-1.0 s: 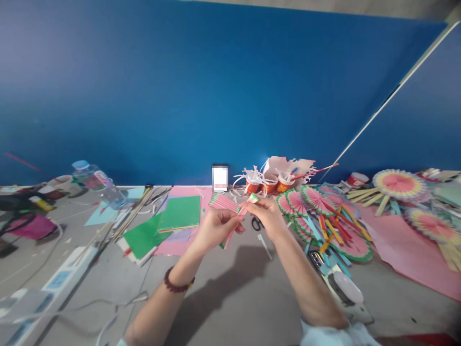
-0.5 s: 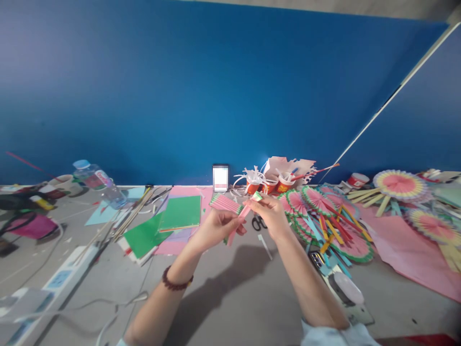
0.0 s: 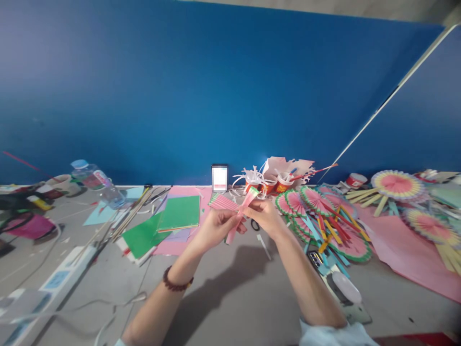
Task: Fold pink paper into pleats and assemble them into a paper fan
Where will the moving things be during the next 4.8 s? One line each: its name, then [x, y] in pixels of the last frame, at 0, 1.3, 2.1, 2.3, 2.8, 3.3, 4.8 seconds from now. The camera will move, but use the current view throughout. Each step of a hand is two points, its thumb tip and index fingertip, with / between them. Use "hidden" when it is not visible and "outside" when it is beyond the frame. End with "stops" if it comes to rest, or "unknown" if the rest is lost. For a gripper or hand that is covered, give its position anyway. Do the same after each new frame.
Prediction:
pink pleated paper with green edges: [241, 213] [252, 199] [252, 200] [251, 201] [254, 199] [247, 209] [248, 206]
left hand: [244, 215]/[246, 229] [237, 210]/[236, 205] [235, 209]/[232, 205] [235, 211]/[235, 206] [230, 210]/[234, 209] [243, 220]/[247, 216] [246, 221]/[244, 226]
right hand: [241, 208]/[241, 213] [257, 191]/[252, 196] [257, 193]/[251, 198] [256, 196]/[250, 196] [260, 192]/[255, 194] [248, 202]/[244, 207] [247, 200]/[246, 208]

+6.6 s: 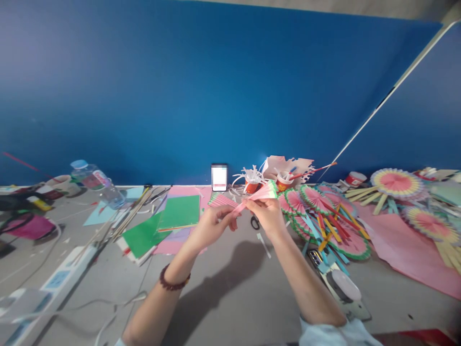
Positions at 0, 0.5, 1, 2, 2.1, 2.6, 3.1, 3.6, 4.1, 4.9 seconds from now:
pink pleated paper with green edges: [246, 203] [243, 204] [245, 203] [239, 205] [238, 205] [227, 224] [223, 225] [207, 218] [216, 227] [218, 227]
pink pleated paper with green edges: [223, 201] [223, 201] [223, 201] [223, 201] [223, 201] [224, 205] [227, 205] [233, 204] [243, 231] [243, 231]
left hand: [240, 212]/[237, 227] [239, 212]/[237, 227] [233, 212]/[232, 224] [231, 215]/[236, 212] [232, 216]/[233, 216] [219, 223]/[224, 221] [210, 219]/[220, 221] [210, 212]/[214, 216] [218, 216]/[224, 218] [221, 222]/[219, 208]
right hand: [243, 200]/[246, 209] [236, 204]/[239, 209] [258, 196]/[254, 194] [247, 203]/[246, 199] [245, 204]/[243, 193] [233, 211]/[233, 205] [235, 215]/[233, 204] [244, 209]/[240, 208] [239, 214]/[234, 218] [236, 224]/[235, 209]

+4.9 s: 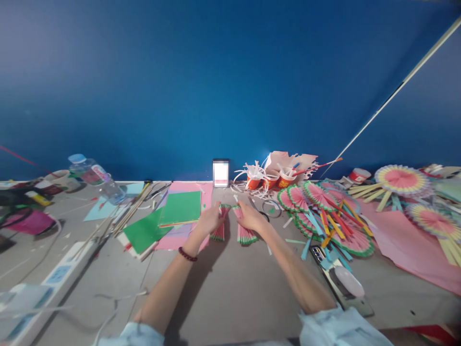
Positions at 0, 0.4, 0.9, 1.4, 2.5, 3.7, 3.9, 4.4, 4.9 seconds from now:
pink pleated paper with green edges: [220, 223] [226, 226] [225, 226] [227, 224] [227, 226] [230, 216] stops
pink pleated paper with green edges: [246, 227] [239, 227] [239, 228] [236, 227] [235, 228] [234, 215] [235, 218] [233, 218] [231, 218]
left hand: [223, 218]/[221, 204] [228, 222]/[228, 207] [228, 215]/[229, 210] [228, 220]/[229, 221] [217, 235]/[220, 235] [227, 227]/[232, 216] [227, 224]/[234, 217] [224, 222]/[228, 214] [216, 218]/[220, 216]
right hand: [239, 220]/[237, 205] [233, 216]/[234, 207] [234, 219]/[233, 213] [242, 218]/[232, 214] [243, 219]/[235, 217] [239, 217]/[232, 207] [247, 218]/[232, 205] [244, 217]/[240, 214] [245, 215]/[242, 215]

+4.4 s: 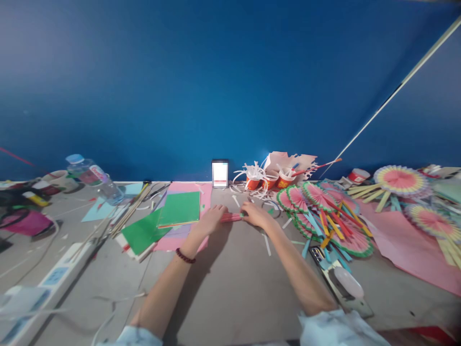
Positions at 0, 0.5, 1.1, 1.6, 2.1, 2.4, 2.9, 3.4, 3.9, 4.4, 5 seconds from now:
pink pleated paper with green edges: [232, 219] [230, 219] [231, 217] [232, 217] [234, 213] [235, 211] [236, 225] [241, 210] [242, 208] [245, 214] [245, 212]
left hand: [223, 223]/[228, 215] [216, 218]/[220, 217] [214, 216]/[220, 216] [224, 219]/[225, 215] [226, 213]/[225, 216] [230, 217]/[230, 214] [244, 218]/[241, 219] [243, 213]/[242, 213] [242, 214]/[241, 214] [245, 211]/[242, 209] [237, 203]/[236, 205]
right hand: [243, 218]/[240, 215] [245, 216]/[242, 216] [243, 215]/[242, 214] [244, 214]/[241, 214] [243, 210]/[239, 209] [245, 207]/[240, 203] [246, 208]/[236, 200] [237, 205]/[235, 202] [236, 206]/[235, 200] [240, 200]/[238, 195] [245, 194]/[242, 193]

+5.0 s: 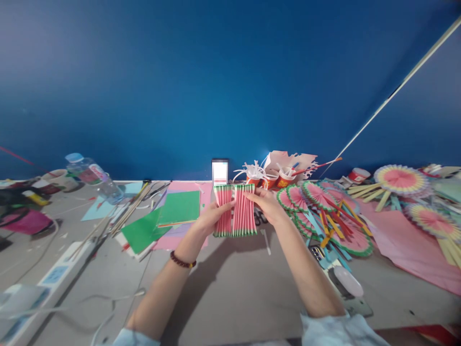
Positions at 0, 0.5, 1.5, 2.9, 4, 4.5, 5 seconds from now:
pink pleated paper with green edges: [224, 210] [222, 206] [218, 210] [229, 214] [222, 200] [227, 203] [230, 197]
pink pleated paper with green edges: [244, 210] [250, 204] hidden [234, 221] stops
thin white strip: hidden hidden hidden hidden [267, 201] [245, 193] [238, 195]
left hand: [236, 202]/[236, 204] [227, 197]/[227, 197] [223, 194]/[230, 196] [240, 200]/[240, 209] [228, 191]/[230, 195] [235, 194]/[240, 197] [232, 197]/[237, 199]

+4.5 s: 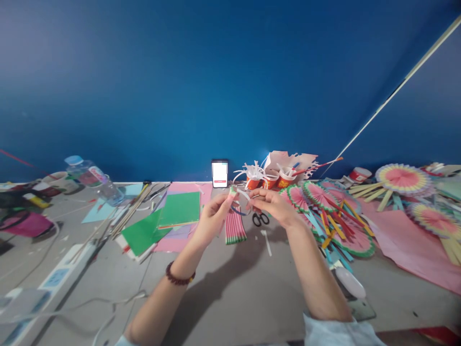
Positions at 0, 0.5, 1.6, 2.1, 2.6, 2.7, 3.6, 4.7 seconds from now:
pink pleated paper with green edges: [227, 206] [230, 199] [229, 199] [234, 199] [223, 209] [222, 207] [237, 221] [240, 218]
thin white strip: [245, 195] [238, 197] [239, 191] [240, 195] [233, 193] [232, 193] [242, 226] [244, 225]
left hand: [235, 197]/[240, 199] [231, 200]/[237, 201] [230, 199]/[238, 199] [234, 203]/[241, 201] [226, 194]/[234, 196] [223, 194]/[231, 195] [229, 196]/[226, 195] [230, 199]/[231, 200]
right hand: [249, 201]/[247, 199] [241, 205]/[238, 198] [242, 204]/[236, 198] [244, 202]/[240, 195] [239, 199]/[239, 199] [238, 199]/[240, 200] [228, 210]/[233, 214] [232, 206]/[235, 211]

